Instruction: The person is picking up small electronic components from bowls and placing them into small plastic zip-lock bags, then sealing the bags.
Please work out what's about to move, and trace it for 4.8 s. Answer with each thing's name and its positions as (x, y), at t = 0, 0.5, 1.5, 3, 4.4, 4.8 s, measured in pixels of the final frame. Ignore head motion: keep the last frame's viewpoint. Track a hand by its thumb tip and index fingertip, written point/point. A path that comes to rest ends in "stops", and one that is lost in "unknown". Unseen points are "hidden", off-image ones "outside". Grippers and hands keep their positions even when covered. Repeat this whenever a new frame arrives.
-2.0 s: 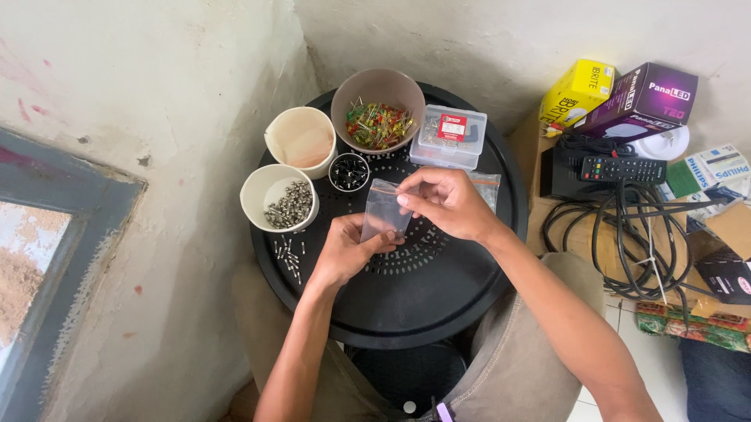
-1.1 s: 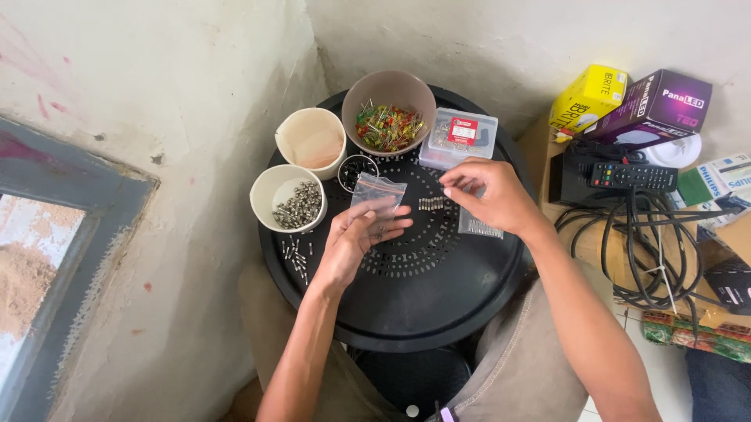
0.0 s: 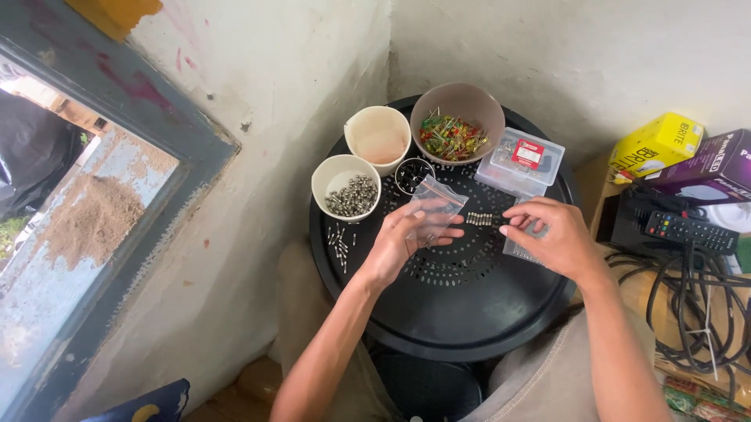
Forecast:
small clear zip-lock bag: (435, 205) (441, 211) (433, 207) (439, 219) (436, 229) (438, 220)
small glass fuse: (490, 219) (490, 219) (490, 219) (513, 196) hidden hidden
left hand: (422, 212)/(449, 202) (423, 211)/(454, 207) (423, 212)/(446, 202) (438, 221)/(455, 219) (451, 230)/(450, 237) (448, 223)/(455, 228)
right hand: (504, 231)/(505, 217) (500, 237)/(501, 217) (493, 229)/(489, 213) (520, 199)/(516, 186) (456, 227)/(449, 224) (457, 222)/(452, 212)

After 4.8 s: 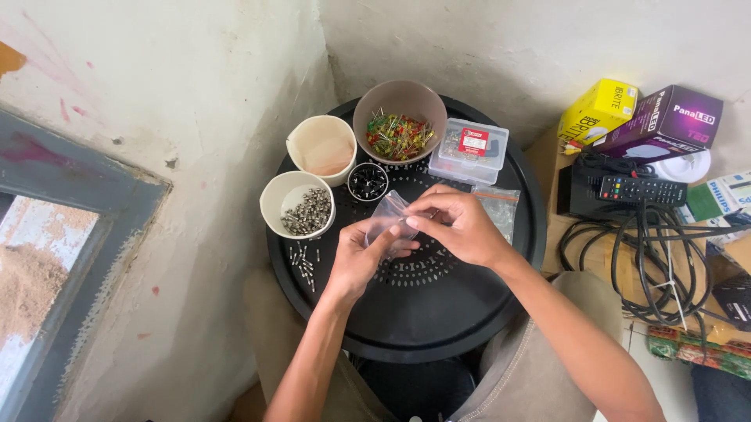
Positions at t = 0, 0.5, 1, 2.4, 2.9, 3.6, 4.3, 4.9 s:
small clear zip-lock bag: (391, 222) (404, 218) (406, 219) (407, 210) (398, 211) stops
small glass fuse: hidden (419, 215) (420, 215) (413, 237) (411, 232) (413, 232) (415, 236) (417, 240)
left hand: (401, 223)/(409, 227) (413, 242)/(412, 230) (415, 247)/(411, 231) (414, 248)/(412, 232) (412, 241)/(409, 232) (414, 240)/(411, 230) (405, 231)/(405, 228) (418, 247)/(416, 231)
right hand: (410, 221)/(403, 212) (422, 210)/(415, 202) (423, 209)/(416, 201) (421, 233)/(418, 177) (422, 233)/(414, 178) (418, 222)/(416, 186) (418, 220)/(419, 189) (422, 209)/(420, 187)

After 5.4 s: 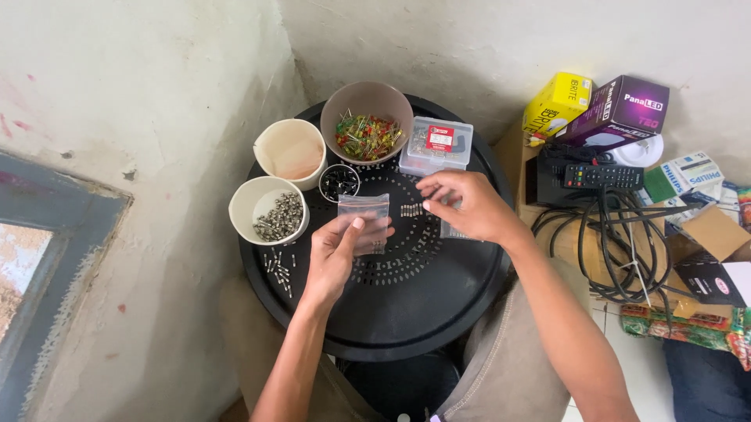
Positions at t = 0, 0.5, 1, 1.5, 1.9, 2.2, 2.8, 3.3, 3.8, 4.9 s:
small clear zip-lock bag: (363, 223) (359, 223) (360, 222) (372, 230) (379, 234) stops
small glass fuse: (419, 210) (419, 210) (419, 210) (427, 206) (407, 211) (398, 218) hidden hidden hidden hidden
left hand: (364, 217)/(381, 210) (361, 216)/(379, 212) (359, 218)/(377, 212) (369, 224)/(386, 225) (375, 228)/(389, 234) (378, 230)/(388, 237) (385, 235)/(392, 238) (384, 234)/(391, 240) (379, 225)/(385, 237) (387, 215)/(399, 240)
right hand: (427, 205)/(418, 188) (427, 217)/(416, 199) (427, 217)/(418, 200) (434, 216)/(419, 199) (415, 216)/(408, 203) (406, 222)/(399, 218) (394, 222)/(387, 225) (388, 227)/(379, 230) (382, 233)/(374, 224) (384, 222)/(377, 218)

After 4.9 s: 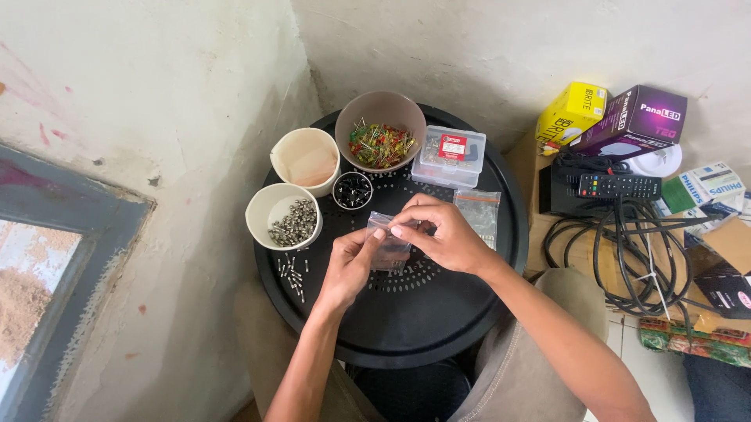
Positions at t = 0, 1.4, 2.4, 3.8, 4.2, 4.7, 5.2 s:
small clear zip-lock bag: (388, 240) (398, 223) (398, 235) (407, 245) (403, 240) (382, 226) (383, 228)
left hand: (399, 222)/(410, 247) (400, 250)/(400, 241) (403, 240)/(412, 243) (407, 252)/(415, 257) (406, 249)/(413, 253) (384, 229)/(394, 229) (384, 232)/(392, 232)
right hand: (395, 229)/(388, 225) (409, 213)/(409, 208) (406, 228)/(405, 223) (424, 242)/(408, 229) (426, 241)/(406, 207) (440, 223)/(436, 208) (432, 226)/(429, 213)

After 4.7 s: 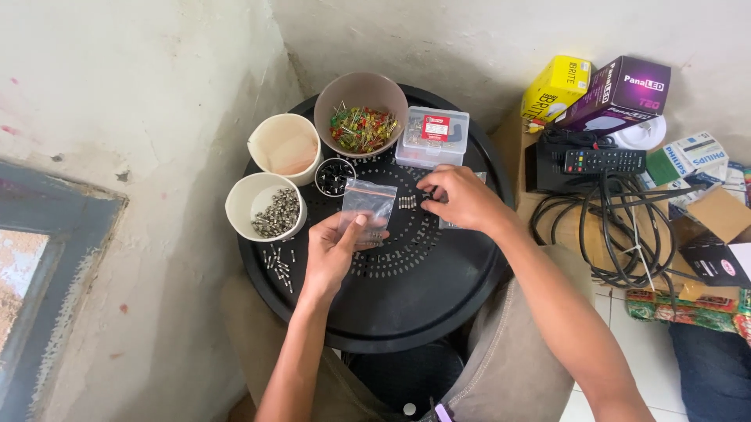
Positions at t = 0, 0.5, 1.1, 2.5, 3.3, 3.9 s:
small clear zip-lock bag: (366, 212) (367, 213) (368, 214) (383, 226) (384, 234) (377, 230)
left hand: (368, 215)/(379, 214) (368, 218)/(377, 217) (367, 218)/(378, 218) (384, 227)/(392, 232) (385, 234)/(388, 233) (382, 230)/(386, 237)
right hand: (426, 206)/(421, 191) (418, 209)/(415, 196) (426, 199)/(421, 202) (405, 202)/(399, 195) (397, 220)/(388, 223) (386, 224)/(386, 223)

